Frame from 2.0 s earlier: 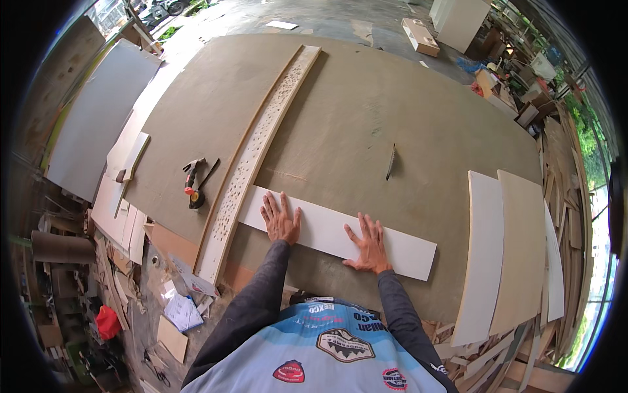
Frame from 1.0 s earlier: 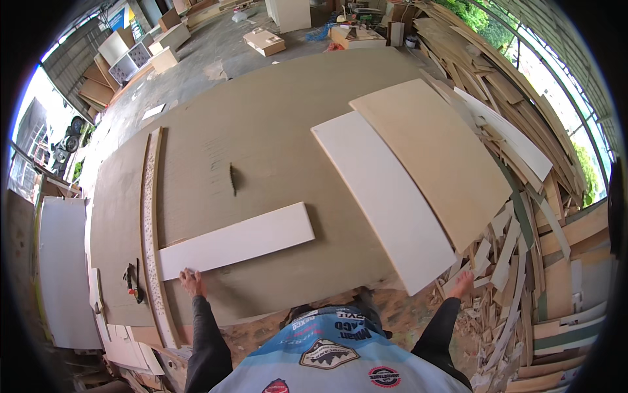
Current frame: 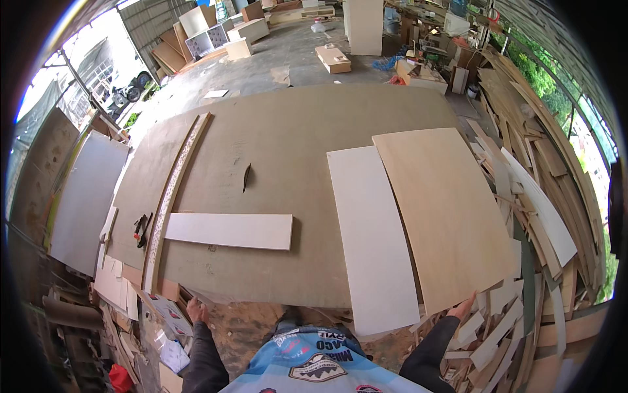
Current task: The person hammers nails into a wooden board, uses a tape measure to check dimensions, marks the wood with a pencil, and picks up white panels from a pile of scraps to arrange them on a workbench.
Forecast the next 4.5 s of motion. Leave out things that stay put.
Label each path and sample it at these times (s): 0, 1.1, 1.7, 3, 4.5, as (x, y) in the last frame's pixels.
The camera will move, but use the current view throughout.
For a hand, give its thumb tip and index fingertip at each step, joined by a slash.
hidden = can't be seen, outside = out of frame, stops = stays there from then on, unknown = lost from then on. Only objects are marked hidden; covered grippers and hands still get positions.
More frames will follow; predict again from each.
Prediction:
long narrow white board: (228, 230) (241, 229) (244, 212) (246, 201) (244, 185)
left hand: (202, 304)/(198, 298) (194, 240)/(201, 214) (196, 218)/(206, 199) (198, 210)/(208, 188) unknown
right hand: (475, 293)/(472, 287) (221, 241)/(221, 227) (224, 223)/(226, 209) (226, 211)/(229, 197) (230, 196)/(233, 182)

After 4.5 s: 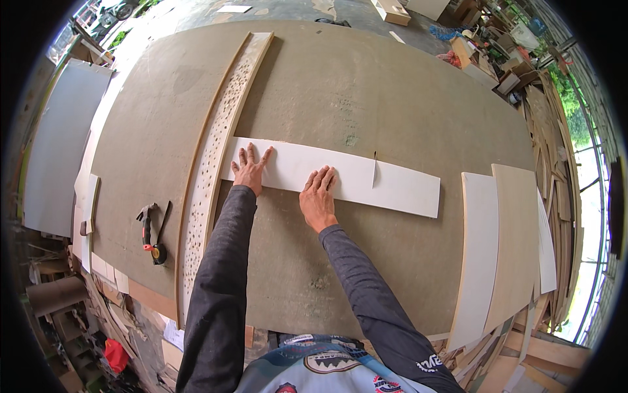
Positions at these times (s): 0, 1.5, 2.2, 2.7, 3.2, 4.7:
long narrow white board: (329, 175) (303, 143) (323, 124) (267, 114) (327, 228) (367, 257)
right hand: (312, 192)/(317, 172) (317, 161)/(323, 139) (274, 238)/(275, 218) (378, 317)/(385, 311) (371, 359)/(374, 353) (478, 311)/(474, 306)

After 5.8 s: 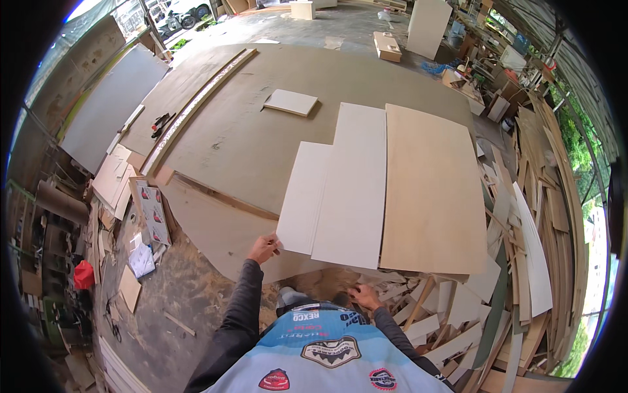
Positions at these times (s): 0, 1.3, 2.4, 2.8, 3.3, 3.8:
long narrow white board: (303, 198) (320, 199) (320, 199) (320, 199) (315, 184) (320, 182)
short white board offcut: (291, 102) (291, 102) (319, 103) (361, 170) (365, 195) (365, 195)
left hand: (279, 242)/(281, 243) (278, 208)/(278, 190) (295, 193)/(295, 179) (300, 201)/(299, 176) (287, 200)/(292, 191) (284, 223)/(288, 214)
right hand: (350, 290)/(353, 290) (334, 193)/(345, 198) (328, 130)/(345, 114) (344, 201)/(379, 197) (313, 225)/(330, 212) (304, 230)/(310, 212)

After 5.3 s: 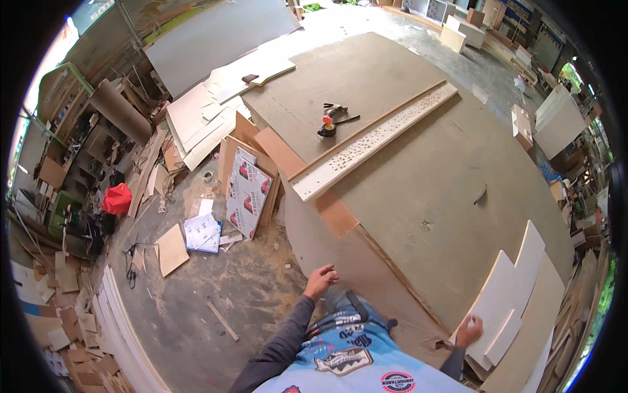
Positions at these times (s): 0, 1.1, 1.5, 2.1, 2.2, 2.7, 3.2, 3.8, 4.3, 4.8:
black and yellow tape measure: (327, 130) (327, 130) (278, 223) (286, 308) (284, 313) (282, 282) (210, 203) (217, 178) (213, 110) (246, 94)
left hand: (335, 272)/(334, 266) (216, 227)/(216, 229) (238, 199)/(241, 198) (212, 260)/(214, 262) (211, 266)/(213, 266) (206, 275)/(208, 275) (173, 256)/(176, 256) (166, 204)/(168, 205) (167, 150)/(169, 151) (215, 93)/(217, 96)
right hand: (469, 317)/(473, 316) (313, 148)/(325, 142) (289, 217)/(280, 221) (288, 301)/(288, 311) (282, 305)/(290, 316) (278, 280)/(292, 290) (212, 205)/(222, 208) (221, 179)/(225, 187) (214, 114)/(221, 121) (247, 97)/(250, 107)

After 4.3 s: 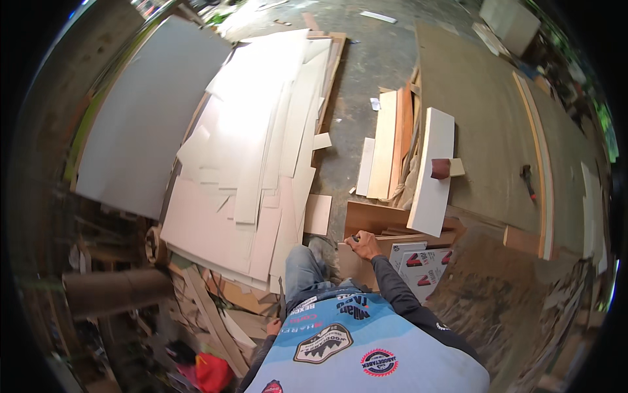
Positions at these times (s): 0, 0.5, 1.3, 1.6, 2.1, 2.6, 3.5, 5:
black and yellow tape measure: (355, 240) (356, 186) (380, 66) (371, 26) (395, 9) (423, 8) (461, 11) (486, 27)
left hand: (277, 319)/(277, 316) (254, 195)/(256, 196) (363, 57)/(365, 62) (364, 23)/(367, 27) (394, 5)/(395, 8) (420, 5)/(420, 7) outside (494, 41)/(494, 42)
right hand: (346, 240)/(358, 239) (351, 178)/(359, 188) (373, 60)/(378, 69) (367, 22)/(373, 27) (391, 9)/(397, 11) (419, 5)/(425, 9) (458, 13)/(460, 14) (488, 28)/(486, 30)

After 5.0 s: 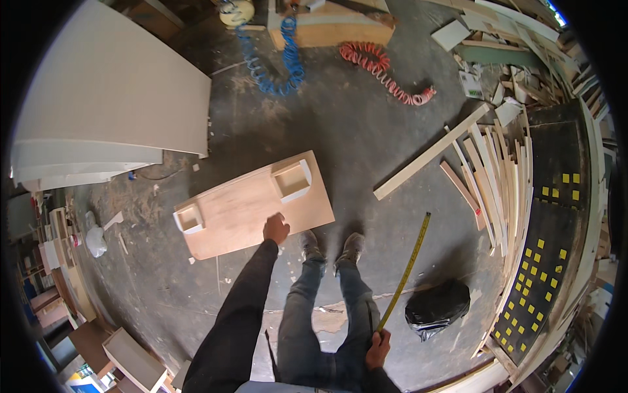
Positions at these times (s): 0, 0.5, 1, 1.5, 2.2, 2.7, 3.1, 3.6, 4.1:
black and yellow tape measure: (376, 339) (371, 348) (397, 321) (501, 308) (535, 319) (526, 324) (499, 316) (360, 335) (334, 380)
small square wooden frame with white sides: (291, 180) (292, 183) (288, 226) (193, 344) outside outside outside (274, 243) (289, 207)
left hand: (286, 225)/(283, 220) (298, 208)/(296, 199) (289, 243)/(282, 232) (246, 320)/(185, 255) (232, 371)/(165, 334) (224, 376)/(157, 345) (245, 340)/(202, 287) (282, 260)/(281, 246) (287, 231)/(286, 216)
right hand: (377, 333)/(379, 330) (369, 344)/(376, 342) (395, 318)/(392, 312) (495, 316)/(491, 306) (526, 327)/(531, 308) (517, 331)/(523, 315) (491, 321)/(494, 311) (358, 331)/(358, 329) (333, 374)/(332, 375)

